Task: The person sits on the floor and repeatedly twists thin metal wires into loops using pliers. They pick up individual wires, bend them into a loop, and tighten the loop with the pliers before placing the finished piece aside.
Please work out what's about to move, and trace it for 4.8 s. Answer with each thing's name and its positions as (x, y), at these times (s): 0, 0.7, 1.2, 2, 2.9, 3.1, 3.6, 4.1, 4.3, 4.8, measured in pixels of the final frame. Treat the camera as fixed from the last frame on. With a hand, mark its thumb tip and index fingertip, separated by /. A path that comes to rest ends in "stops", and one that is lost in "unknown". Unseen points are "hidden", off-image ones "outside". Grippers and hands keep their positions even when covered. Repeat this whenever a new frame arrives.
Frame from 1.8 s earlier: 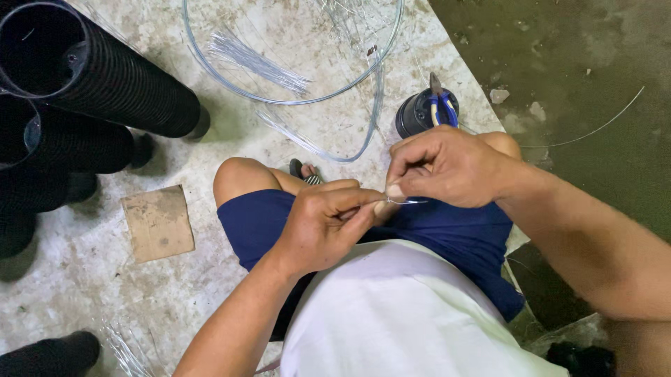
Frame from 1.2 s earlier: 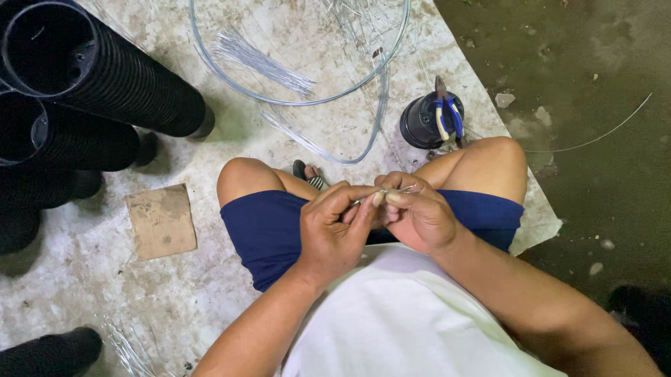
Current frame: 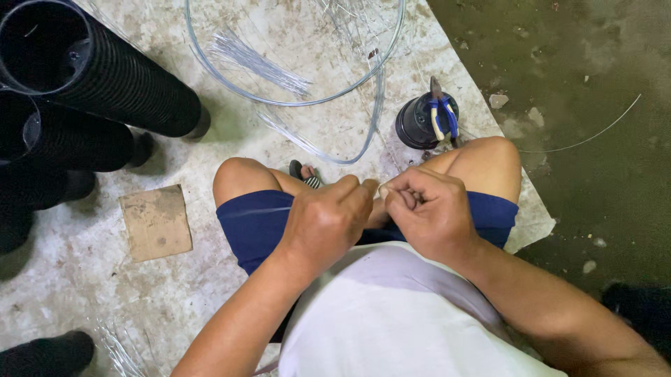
twisted wire hanger with hook: (380, 188) (374, 197) (381, 205) (376, 197) (379, 204) (380, 203) (384, 204) (397, 222) (395, 216) (397, 205)
left hand: (368, 200)/(374, 183) (367, 204)/(366, 201) (370, 215)/(373, 201) (370, 212)/(368, 203) (371, 213)/(370, 210) (375, 206)/(371, 210) (377, 214)/(374, 211) (385, 239)/(389, 226) (383, 229)/(385, 219) (373, 212)/(377, 203)
right hand: (388, 192)/(390, 193) (390, 200)/(389, 196) (390, 196)/(387, 205) (384, 202)/(385, 190) (392, 218)/(395, 199) (385, 209)/(394, 195) (394, 207)/(396, 203) (406, 216)/(403, 225) (416, 205)/(406, 214) (425, 213)/(425, 221)

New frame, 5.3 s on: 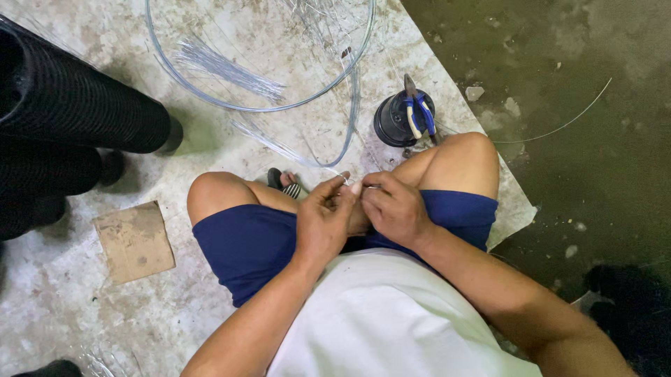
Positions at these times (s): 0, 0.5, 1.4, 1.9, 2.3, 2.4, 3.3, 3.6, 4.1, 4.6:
blue and cream handled pliers: (415, 104) (415, 104) (360, 201) (349, 208) (352, 209) stops
twisted wire hanger with hook: (353, 183) (326, 164) (307, 187) (314, 183) (316, 183) (316, 182) (324, 177) stops
left hand: (353, 191)/(349, 178) (327, 177)/(327, 174) (305, 200)/(303, 186) (304, 203)/(302, 183) (308, 201)/(307, 187) (310, 198)/(308, 187) (315, 190)/(317, 192) (317, 187)/(324, 190) stops
right hand: (362, 196)/(363, 192) (403, 128)/(423, 105) (369, 218)/(362, 207) (359, 223)/(361, 213) (359, 223)/(365, 218) (359, 222)/(362, 214) (358, 221)/(356, 214) (359, 222)/(355, 220) (355, 222)/(352, 211) (356, 219)/(354, 211)

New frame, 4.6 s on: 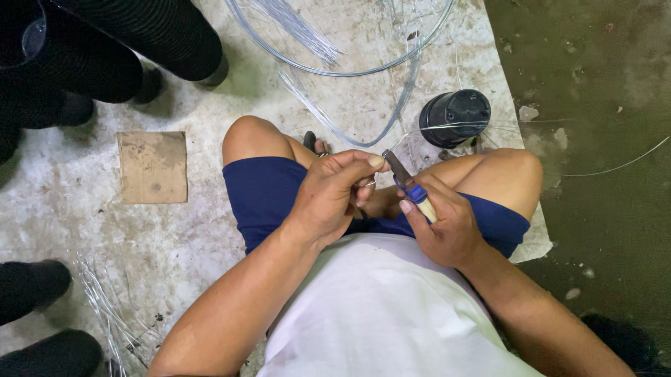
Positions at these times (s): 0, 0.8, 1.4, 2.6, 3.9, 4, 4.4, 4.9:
blue and cream handled pliers: (414, 192) (422, 187) (417, 185) (433, 147) (476, 108) stops
twisted wire hanger with hook: (388, 153) (396, 149) (391, 146) (382, 145) (406, 174) (410, 172) (404, 177) (372, 160)
left hand: (374, 161)/(384, 169) (384, 166)/(384, 160) (382, 165)/(378, 153) (377, 158)/(374, 154) (394, 187)/(393, 197) (395, 189)/(395, 198) (379, 202)/(378, 211) (361, 185)/(363, 191)
right hand: (404, 202)/(404, 194) (413, 195)/(416, 184) (410, 197)/(412, 188) (430, 162)/(437, 164) (415, 167)/(406, 161) (419, 165)/(411, 159) (448, 136)/(440, 135) (379, 159)/(370, 156)

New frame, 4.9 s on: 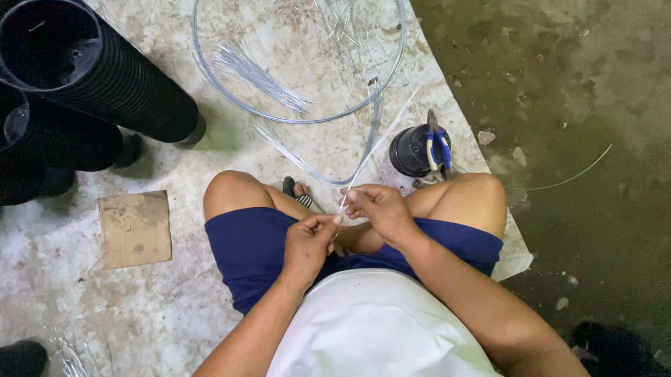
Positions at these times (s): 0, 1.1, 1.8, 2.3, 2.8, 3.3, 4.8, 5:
thin silver wire strands: hidden hidden hidden (346, 176) (348, 211) (329, 223) (335, 239) (336, 245)
left hand: (339, 220)/(342, 225) (279, 190)/(266, 173) (273, 176)/(266, 173) (273, 174)/(265, 172) (312, 180)/(313, 170) (242, 168)/(250, 152) (305, 142)/(315, 127) (301, 139)/(311, 125)
right hand: (353, 193)/(345, 190) (383, 89)/(383, 97) (353, 183)/(351, 181) (353, 178)/(352, 177) (366, 219)/(366, 213) (373, 232)/(375, 226) (381, 191)/(366, 193) (376, 197)/(361, 199)

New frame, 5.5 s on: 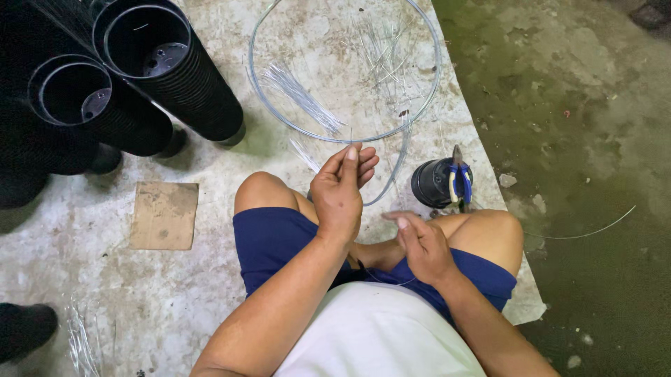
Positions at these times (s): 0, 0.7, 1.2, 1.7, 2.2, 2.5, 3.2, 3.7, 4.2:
thin silver wire strands: (362, 257) (392, 180) (418, 186) (420, 185) (386, 184) (358, 209) (361, 229) (368, 215) (408, 238)
left hand: (349, 152)/(359, 145) (387, 168)/(390, 160) (410, 196)/(416, 186) (413, 193)/(418, 187) (375, 162)/(385, 166) (339, 145)/(352, 148) (335, 141)/(348, 145) (336, 149)/(346, 155) (272, 217)/(273, 223)
right hand: (405, 220)/(391, 216) (421, 199)/(422, 181) (430, 184)/(437, 172) (424, 186)/(432, 175) (401, 199)/(408, 168) (364, 222)/(362, 208) (366, 224)/(360, 214) (371, 224)/(369, 221) (453, 253)/(464, 245)

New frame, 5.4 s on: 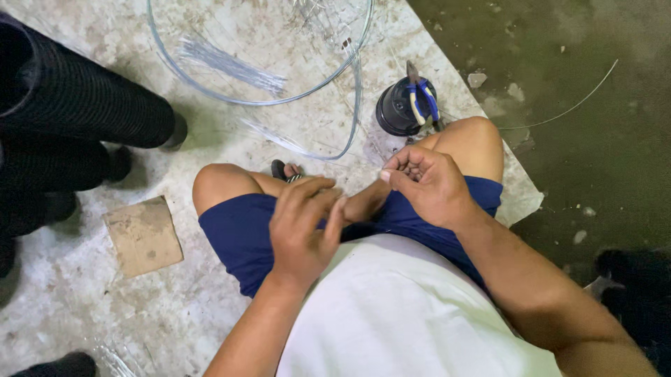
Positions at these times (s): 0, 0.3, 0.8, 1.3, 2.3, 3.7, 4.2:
thin silver wire strands: (377, 178) (363, 191) (358, 198) (356, 193) (353, 194) (344, 209) (353, 210)
left hand: (333, 195)/(326, 183) (357, 197)/(350, 182) (352, 195)/(355, 196) (347, 195)/(348, 191) (345, 200)/(343, 198) (349, 210)/(341, 229) (348, 220)/(341, 217)
right hand: (385, 175)/(385, 175) (367, 194)/(367, 193) (367, 200)/(363, 198) (366, 197)/(365, 198) (360, 199)/(357, 200) (366, 223)/(360, 215) (371, 210)/(366, 211)

